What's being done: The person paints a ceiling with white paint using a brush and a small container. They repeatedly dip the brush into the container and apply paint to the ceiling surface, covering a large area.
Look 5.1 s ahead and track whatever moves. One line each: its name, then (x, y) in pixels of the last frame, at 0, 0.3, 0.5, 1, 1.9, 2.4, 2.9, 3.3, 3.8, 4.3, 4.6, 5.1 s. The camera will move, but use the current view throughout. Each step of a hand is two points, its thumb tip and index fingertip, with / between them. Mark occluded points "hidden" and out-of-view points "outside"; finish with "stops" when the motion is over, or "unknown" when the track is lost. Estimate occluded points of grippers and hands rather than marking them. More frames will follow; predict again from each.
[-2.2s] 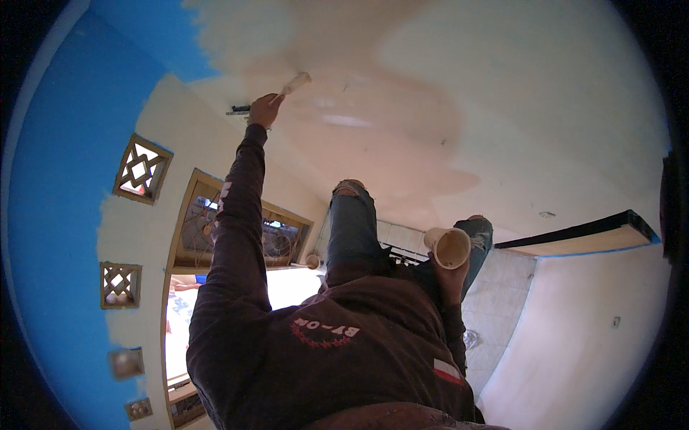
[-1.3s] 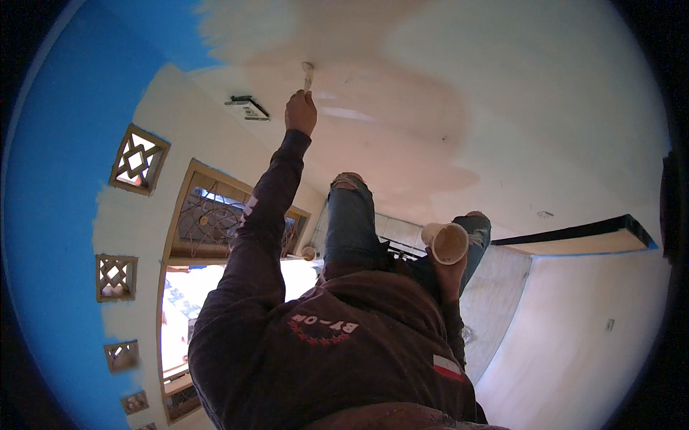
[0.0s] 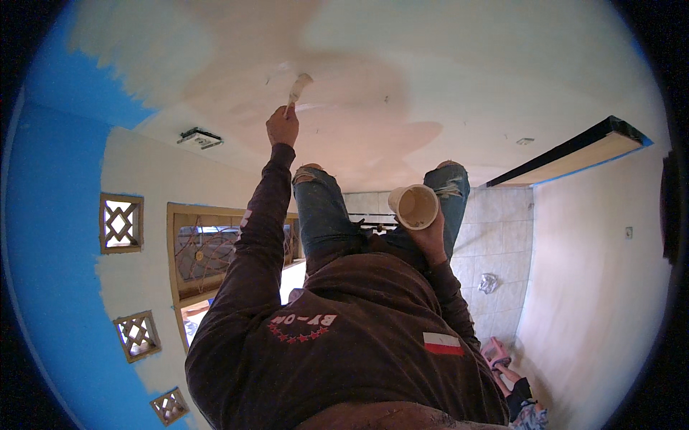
paint brush: (296, 90) (284, 98) (314, 104) (351, 74) (272, 94) (289, 117) (362, 71) (315, 76) (262, 101) (289, 82) (271, 78) (221, 98)
left hand: (292, 104)/(289, 112) (284, 113)/(283, 120) (313, 124)/(308, 118) (335, 90)/(335, 81) (260, 113)/(258, 106) (278, 137)/(277, 127) (346, 87)/(345, 78) (301, 94)/(300, 86) (255, 120)/(252, 114) (272, 102)/(271, 92) (254, 96)/(253, 87) (210, 113)/(209, 107)

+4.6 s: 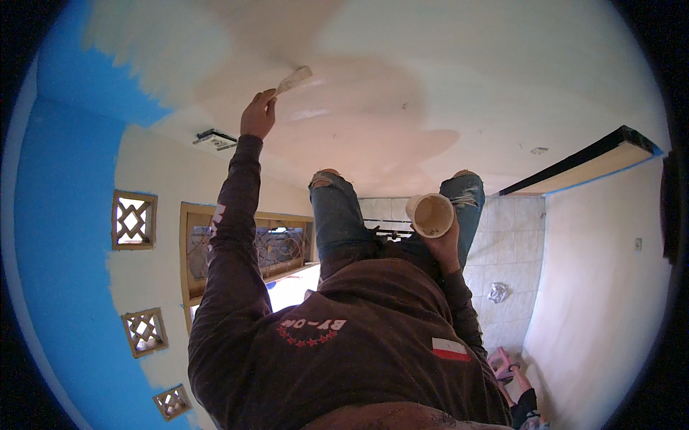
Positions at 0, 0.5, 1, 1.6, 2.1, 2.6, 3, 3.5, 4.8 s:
paint brush: (291, 82) (239, 99) (218, 119) (368, 115) (374, 82) (296, 111) (341, 142) (410, 163) (387, 102)
small white paint container: (432, 215) (433, 214) (437, 214) (431, 215) (427, 216) (426, 215) (421, 215) (400, 220) (442, 237)
left hand: (273, 99)/(273, 90) (228, 115)/(227, 108) (212, 133)/(211, 129) (351, 130)/(351, 122) (359, 97)/(357, 89) (288, 130)/(285, 125) (329, 159)/(326, 154) (393, 181)/(393, 178) (379, 115)/(372, 117)
right hand: (414, 225)/(438, 199) (416, 225)/(438, 200) (420, 225)/(441, 200) (416, 227)/(435, 201) (413, 226)/(435, 199) (411, 229)/(433, 198) (407, 231)/(429, 198) (395, 240)/(408, 197) (428, 250)/(452, 215)

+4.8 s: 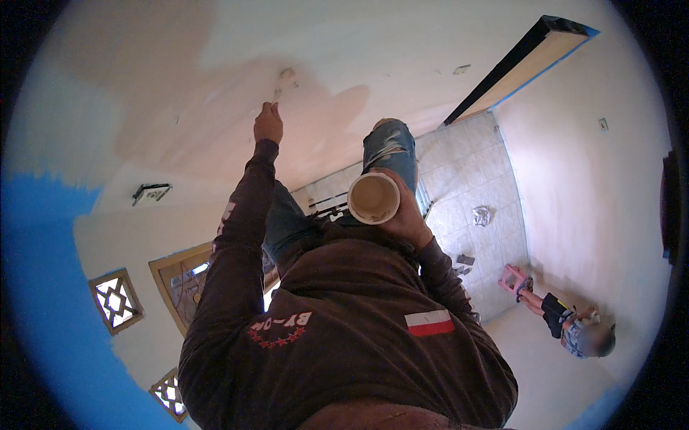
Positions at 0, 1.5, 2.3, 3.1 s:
paint brush: (280, 88) (339, 159) (341, 146) (357, 122)
small white paint container: (374, 198) (310, 213) (314, 204) (279, 201)
left hand: (276, 104)/(271, 109) (321, 205)/(303, 165) (310, 219)/(298, 181) (302, 211)/(264, 187)
right hand: (365, 216)/(375, 173) (320, 237)/(299, 183) (325, 228)/(307, 176) (340, 162)/(343, 146)

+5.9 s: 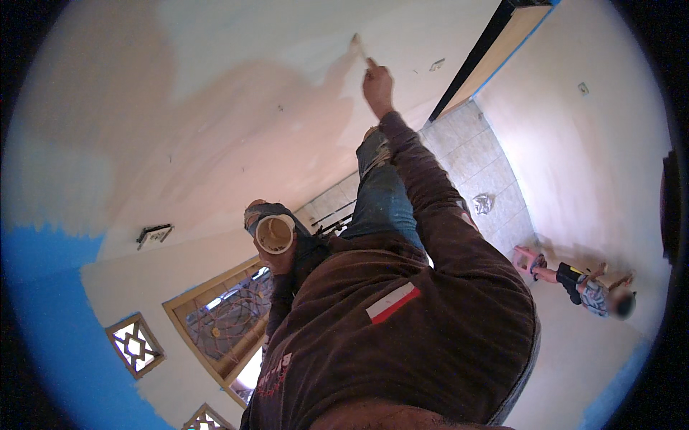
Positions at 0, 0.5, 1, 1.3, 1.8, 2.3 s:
paint brush: (362, 52) (287, 99) (395, 59) (340, 79) (276, 122) (372, 65)
right hand: (367, 72)/(368, 59) (307, 112)/(297, 102) (394, 75)/(395, 66) (342, 97)/(343, 86) (295, 134)/(287, 126) (381, 81)/(381, 71)

